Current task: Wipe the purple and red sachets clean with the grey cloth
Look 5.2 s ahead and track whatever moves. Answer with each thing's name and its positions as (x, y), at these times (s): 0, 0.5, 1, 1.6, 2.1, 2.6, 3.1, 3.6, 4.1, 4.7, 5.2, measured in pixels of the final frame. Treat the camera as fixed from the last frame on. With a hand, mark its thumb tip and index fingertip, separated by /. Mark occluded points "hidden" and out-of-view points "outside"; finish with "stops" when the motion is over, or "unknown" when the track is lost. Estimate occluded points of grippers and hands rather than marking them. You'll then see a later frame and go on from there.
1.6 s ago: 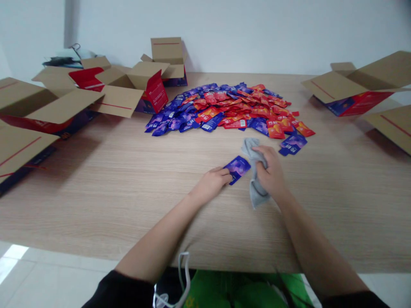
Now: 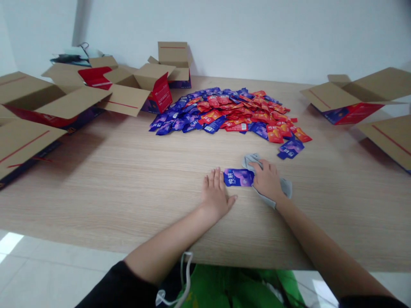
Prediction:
grey cloth: (266, 181) (230, 176) (241, 176) (266, 178) (236, 176) (252, 179) (257, 174) (234, 176) (262, 178) (234, 176) (250, 180)
purple sachet: (238, 178) (254, 180) (227, 178) (240, 177) (236, 177) (233, 177) (238, 177) (238, 177) (238, 177) (235, 177) (233, 177)
right hand: (255, 175)/(249, 163) (223, 169)/(215, 157) (231, 172)/(224, 160) (267, 168)/(258, 156) (221, 174)/(218, 163) (247, 172)/(238, 161) (256, 161)/(245, 150) (225, 173)/(216, 163) (255, 172)/(248, 161) (229, 168)/(219, 159) (242, 170)/(236, 160)

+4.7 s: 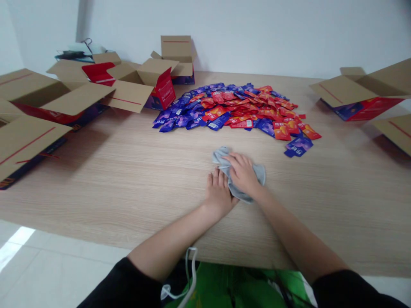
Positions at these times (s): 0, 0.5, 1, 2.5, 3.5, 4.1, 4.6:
grey cloth: (239, 175) (256, 178) (259, 176) (244, 181) (246, 193) (281, 201) (254, 197)
purple sachet: (240, 175) (237, 176) (243, 176) hidden (259, 172) (245, 176) (256, 172)
right hand: (233, 166)/(224, 157) (247, 168)/(241, 158) (263, 162)/(256, 148) (232, 176)/(227, 164) (237, 176)/(229, 163) (268, 182)/(266, 172) (243, 186)/(230, 178)

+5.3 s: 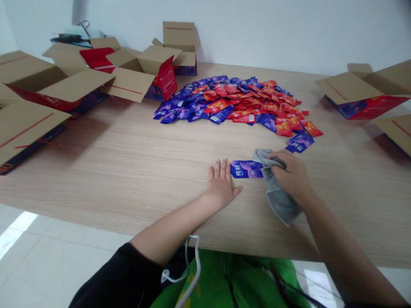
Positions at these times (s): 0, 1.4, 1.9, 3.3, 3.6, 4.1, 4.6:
grey cloth: (278, 188) (251, 187) (283, 195) (260, 178) (257, 184) (262, 176) (264, 178)
purple sachet: (247, 169) (258, 165) hidden (240, 170) (235, 171) (242, 169) (241, 170)
right hand: (273, 167)/(263, 159) (240, 179)/(226, 167) (275, 179)/(261, 172) (256, 167)/(244, 159) (246, 173)/(239, 161) (261, 159)/(254, 147) (255, 166)/(251, 154)

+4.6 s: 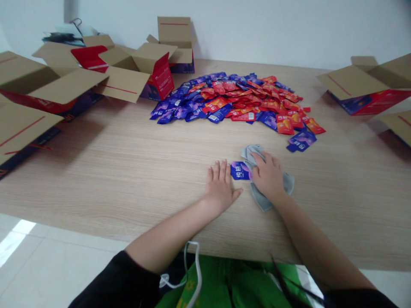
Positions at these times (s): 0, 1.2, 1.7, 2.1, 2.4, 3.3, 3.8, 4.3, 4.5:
grey cloth: (265, 178) (282, 181) (244, 177) (280, 179) (262, 172) (270, 182) (282, 191) (265, 179) (251, 149)
purple sachet: (241, 170) (248, 171) (261, 164) (247, 172) (243, 171) (248, 171) (250, 171) (236, 151) (228, 124)
left hand: (242, 189)/(228, 165) (242, 189)/(229, 165) (238, 188)/(229, 168) (242, 189)/(229, 165) (241, 189)/(229, 165) (241, 189)/(229, 165) (240, 188)/(228, 165) (239, 174)/(235, 154) (231, 141)/(226, 127)
right hand: (256, 167)/(252, 153) (279, 167)/(272, 155) (231, 168)/(228, 157) (273, 167)/(268, 154) (262, 157)/(256, 145) (268, 166)/(260, 153) (280, 172)/(270, 163) (259, 166)/(248, 155) (245, 138)/(238, 129)

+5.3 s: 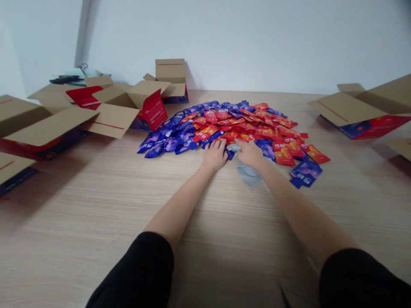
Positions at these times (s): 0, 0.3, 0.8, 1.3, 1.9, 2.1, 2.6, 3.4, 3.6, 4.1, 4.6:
grey cloth: (248, 167) (254, 191) (269, 227) (262, 212) (292, 232) (255, 225) (256, 229) (238, 234) (247, 233) (296, 242) (269, 248)
purple sachet: (223, 151) (216, 170) (201, 175) (194, 157) stops
red sachet: hidden hidden (234, 188) (232, 178) (239, 195) (231, 208) (228, 210) (249, 204) (248, 202) (239, 209) (240, 205)
red and orange sachet: hidden (231, 156) (233, 174) (228, 168) (223, 156) stops
left hand: (225, 151)/(225, 141) (226, 170)/(227, 160) (211, 175)/(211, 164) (224, 175)/(229, 168) (226, 214)/(228, 191) (231, 239)/(231, 207) (232, 241)/(224, 205) (229, 240)/(221, 213) (233, 240)/(221, 206) (235, 239)/(223, 202) (236, 238)/(225, 203)
right hand: (239, 151)/(235, 139) (243, 172)/(234, 159) (253, 202)/(240, 185) (249, 192)/(235, 175) (273, 202)/(256, 183) (251, 196)/(236, 175) (237, 211)/(233, 195) (223, 216)/(210, 199) (233, 219)/(221, 202) (282, 216)/(267, 200) (255, 230)/(237, 221)

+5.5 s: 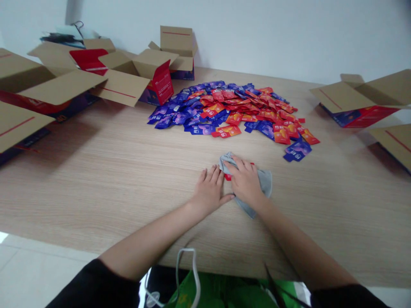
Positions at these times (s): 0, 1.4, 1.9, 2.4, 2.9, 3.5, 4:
grey cloth: (247, 182) (276, 194) (255, 200) (275, 196) (252, 196) (243, 188) (268, 191)
red sachet: (229, 175) (241, 171) (241, 168) (240, 170) (230, 171) (249, 166) (240, 169)
right hand: (234, 175)/(224, 162) (266, 180)/(260, 164) (243, 192)/(229, 180) (269, 175)/(257, 166) (239, 179)/(233, 163) (233, 178)/(225, 162) (261, 173)/(260, 161)

